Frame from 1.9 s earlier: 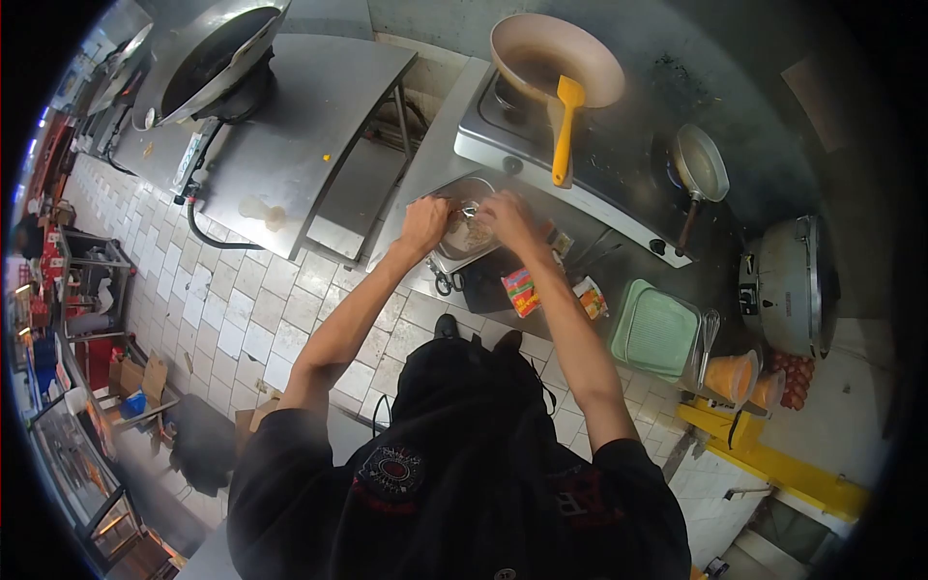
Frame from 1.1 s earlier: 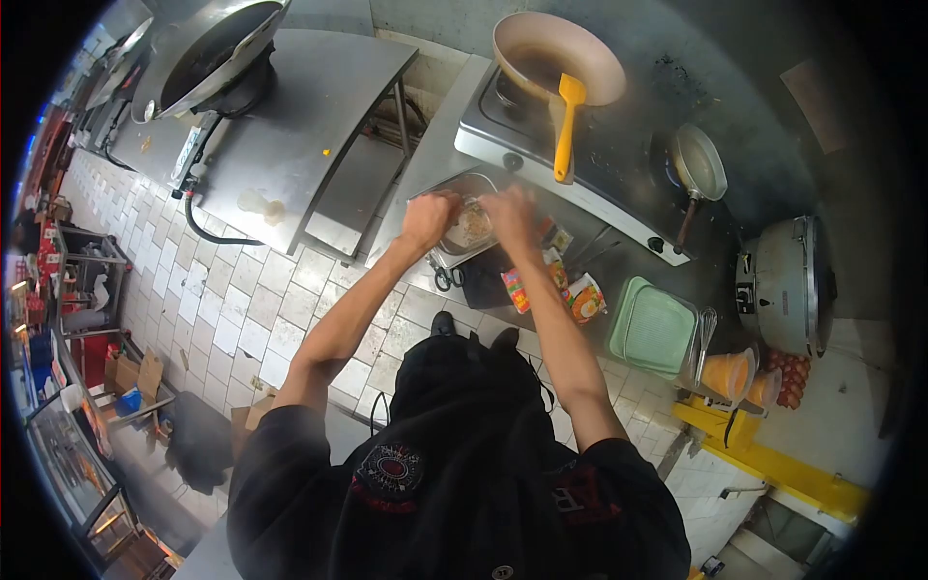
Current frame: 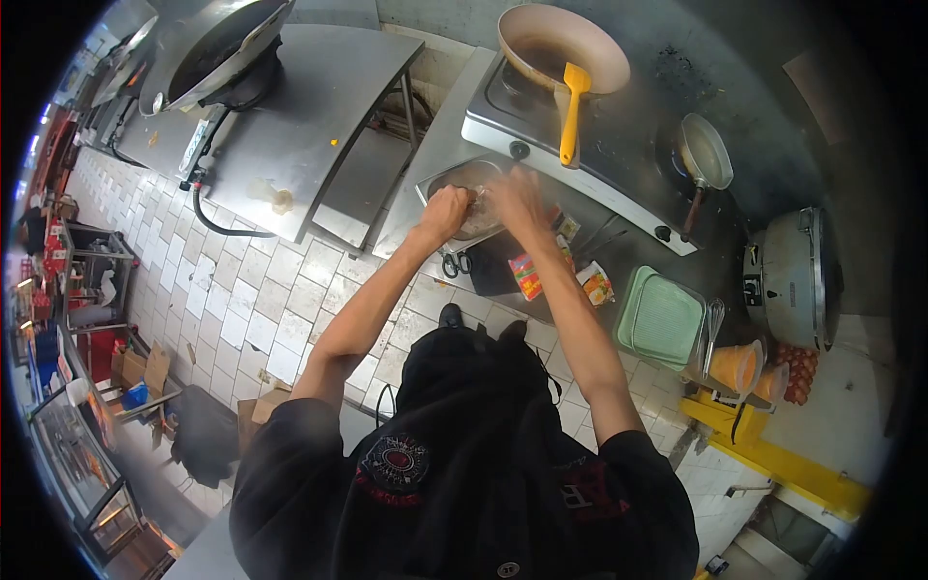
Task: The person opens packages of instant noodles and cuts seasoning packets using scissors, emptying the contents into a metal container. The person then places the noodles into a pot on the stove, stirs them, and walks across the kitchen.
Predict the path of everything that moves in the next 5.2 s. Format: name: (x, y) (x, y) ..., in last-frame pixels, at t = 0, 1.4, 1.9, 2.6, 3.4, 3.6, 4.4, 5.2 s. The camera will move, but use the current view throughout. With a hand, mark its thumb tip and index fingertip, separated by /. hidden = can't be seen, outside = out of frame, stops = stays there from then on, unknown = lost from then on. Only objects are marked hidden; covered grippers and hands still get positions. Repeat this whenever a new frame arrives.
silver seasoning powder sachets: (480, 193) (419, 235) (428, 240) stops
clear oil and sauce sachets: (561, 223) (561, 223) (559, 219) (641, 289) (634, 289) (645, 283) (662, 277) (682, 291)
left hand: (468, 209)/(469, 197) (411, 234)/(402, 235) (495, 280)/(496, 276) (563, 238)/(564, 217) (623, 287)/(617, 284) (630, 280)/(626, 274) (640, 277)/(636, 268) (663, 286)/(659, 275)
right hand: (488, 193)/(491, 191) (567, 261)/(572, 253) (558, 232)/(570, 212) (627, 291)/(631, 289) (633, 293)/(646, 260) (639, 280)/(652, 266) (659, 284)/(654, 288) (663, 295)/(668, 292)

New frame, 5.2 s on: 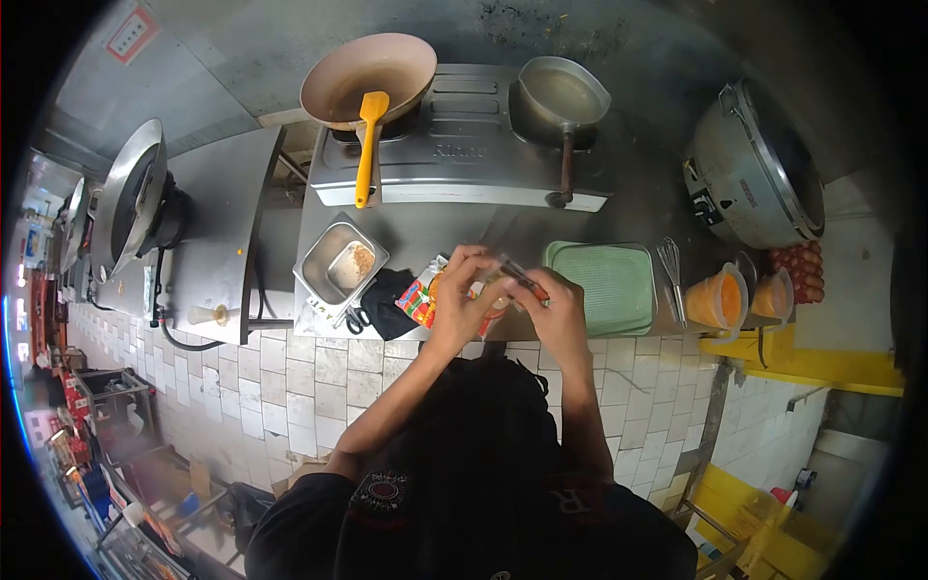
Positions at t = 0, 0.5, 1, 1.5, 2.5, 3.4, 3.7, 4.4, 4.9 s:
clear oil and sauce sachets: (519, 278) (504, 298) (513, 298) (509, 287) (676, 274) (731, 359) (774, 365) (625, 338) (637, 338)
colorful instant noodle packet: (490, 306) (490, 306) (490, 306) (490, 306) (490, 306) (490, 306) (499, 291) (565, 89) (547, 79)
left hand: (507, 279)/(497, 268) (501, 281)/(501, 273) (505, 284)/(504, 278) (497, 279)/(496, 274) (474, 270)/(476, 262) (471, 301)/(464, 297) (505, 316)/(485, 275) (569, 116)/(544, 78) (551, 87)/(574, 71)
right hand: (514, 287)/(524, 279) (511, 299)/(515, 294) (506, 298)/(512, 286) (508, 286)/(526, 277) (698, 287)/(694, 278) (788, 377)/(802, 332) (793, 379)/(793, 347) (635, 336)/(627, 330) (642, 338)/(638, 333)

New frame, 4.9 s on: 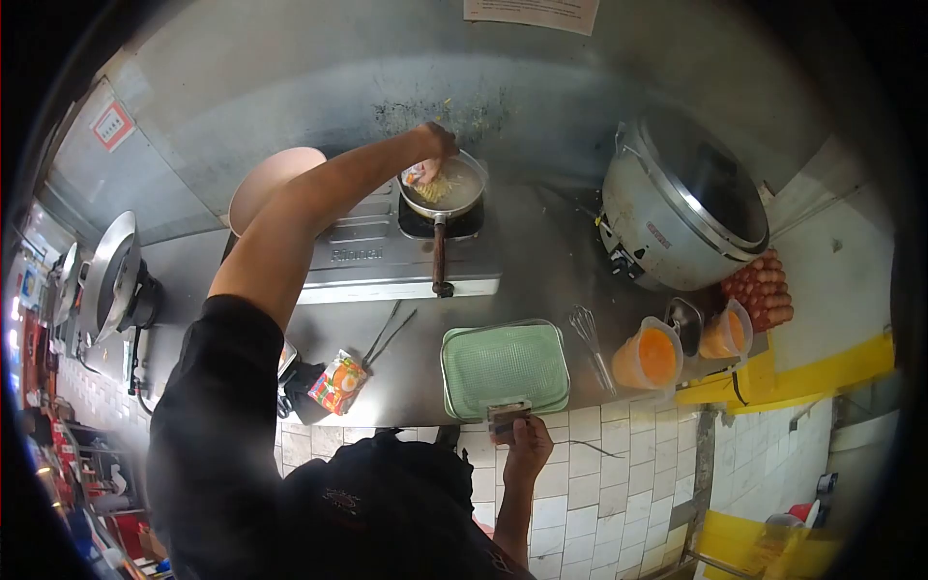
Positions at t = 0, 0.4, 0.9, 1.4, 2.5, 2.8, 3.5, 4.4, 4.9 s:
clear oil and sauce sachets: (508, 420) (497, 401) (513, 382) (462, 378) (500, 396) (521, 400) (524, 384) (517, 387) (399, 393)
colorful instant noodle packet: (420, 173) (440, 154) (408, 340) (401, 358) stops
colorful instant noodle packet: (339, 381) (339, 381) (339, 381) (348, 372) (417, 180) (442, 183) (436, 170) (360, 291) (345, 349)
yellow instant noodle block: (434, 188) (434, 183) (457, 176) (457, 176) (457, 176) (457, 176) (457, 176) hidden hidden
left hand: (417, 181)/(445, 158) (424, 172)/(454, 142) (405, 359)/(395, 312) (360, 397)/(324, 360) (408, 206)/(415, 164) (416, 191)/(458, 161) (435, 155)/(440, 151) (368, 317)/(342, 283) (396, 390)/(393, 375)
right hand: (520, 420)/(518, 414) (510, 399)/(509, 395) (524, 382)/(517, 381) (475, 373)/(470, 368) (513, 393)/(510, 388) (534, 397)/(530, 393) (533, 382)/(530, 378) (525, 389)/(522, 386) (408, 383)/(407, 381)

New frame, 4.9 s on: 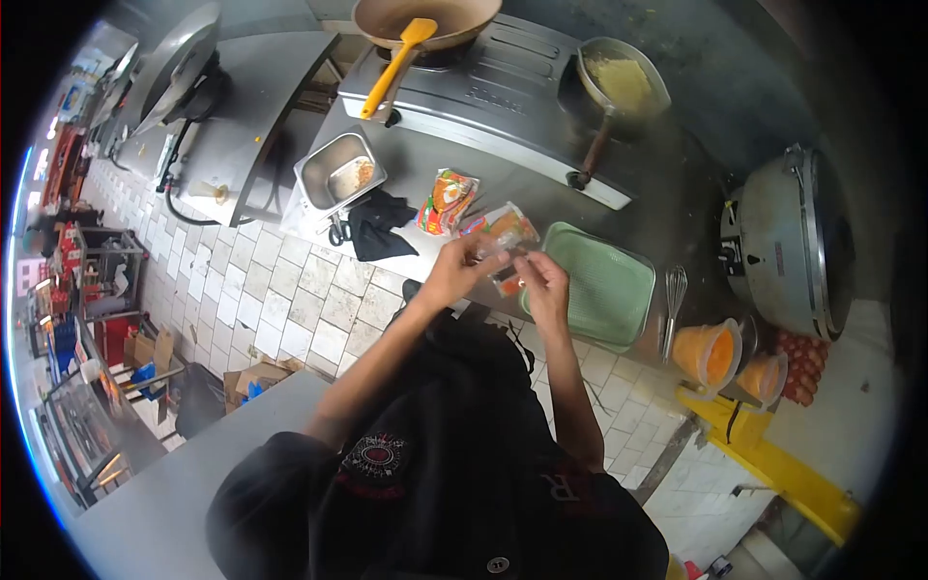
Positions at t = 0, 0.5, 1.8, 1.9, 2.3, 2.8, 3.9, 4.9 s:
clear oil and sauce sachets: (503, 270) (475, 273) (453, 241) (453, 240) (428, 260) (416, 243) (413, 222) (423, 226)
left hand: (508, 266)/(505, 246) (465, 246)/(470, 241) (433, 223)/(440, 229) (434, 224)/(440, 224) (421, 238)/(425, 236) (411, 224)/(417, 218) (394, 200)/(398, 202) (403, 206)/(404, 208)
right hand: (519, 262)/(515, 260) (482, 250)/(485, 255) (481, 228)/(482, 214) (478, 223)/(478, 216) (420, 228)/(438, 231) (416, 225)/(425, 209) (432, 225)/(441, 218) (443, 228)/(449, 222)

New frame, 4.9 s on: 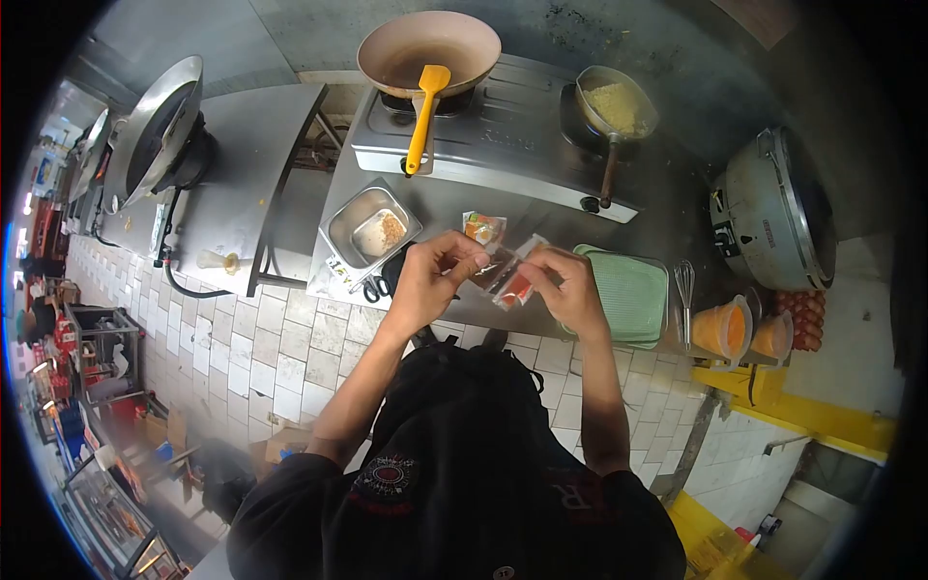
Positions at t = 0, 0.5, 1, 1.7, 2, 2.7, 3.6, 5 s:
clear oil and sauce sachets: (503, 274) (506, 260) (522, 278) (519, 268) (518, 269) (525, 279) (520, 276) (278, 331)
left hand: (483, 259)/(482, 259) (502, 239)/(509, 226) (499, 256)/(501, 250) (502, 250)/(502, 241) (500, 254)/(502, 248) (512, 257)/(512, 252) (511, 252)/(510, 248) (256, 334)/(258, 336)
right hand: (522, 273)/(523, 267) (527, 247)/(516, 236) (542, 246)/(507, 252) (519, 243)/(525, 241) (522, 247)/(529, 242) (534, 247)/(548, 250) (523, 249)/(548, 259) (369, 295)/(382, 293)

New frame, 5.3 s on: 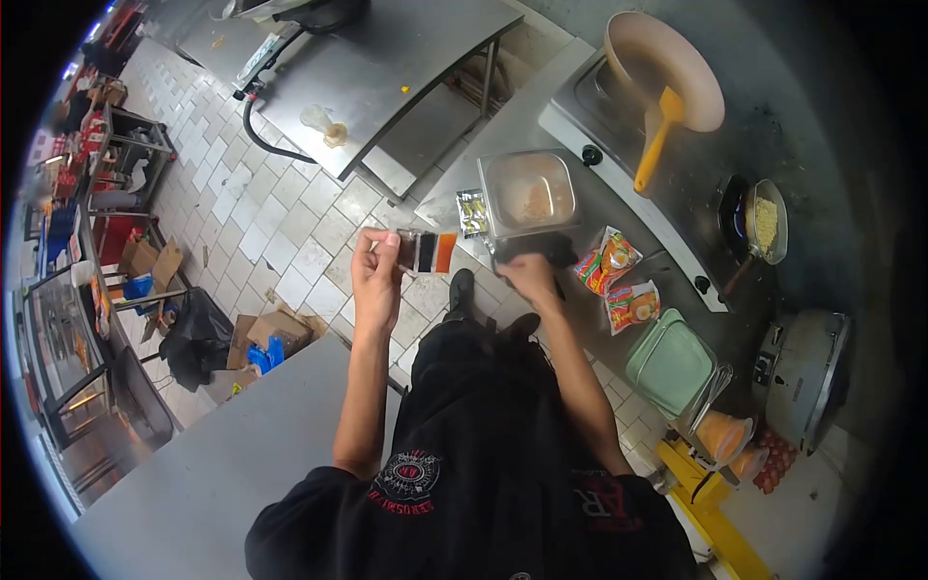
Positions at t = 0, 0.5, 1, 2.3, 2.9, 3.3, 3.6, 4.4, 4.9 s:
clear oil and sauce sachets: (425, 251) (494, 221) (581, 224) (598, 237) (611, 252) (597, 270) (584, 276) (595, 290) (616, 284)
black-handled scissors: (500, 261) (582, 309) (626, 297) (640, 284) (644, 285) (622, 295) (608, 297) (614, 303) (635, 295)
left hand: (390, 235)/(392, 239) (470, 179)/(467, 182) (571, 182)/(565, 184) (588, 196)/(584, 198) (599, 215)/(596, 217) (586, 237)/(583, 240) (575, 246)/(573, 248) (592, 267)/(590, 268) (612, 267)/(613, 269)
right hand: (499, 270)/(510, 272) (572, 345)/(574, 332) (626, 339)/(656, 317) (640, 316)/(656, 311) (645, 314)/(665, 315) (615, 327)/(645, 323) (600, 329)/(633, 325) (598, 323)/(628, 327) (622, 305)/(638, 318)

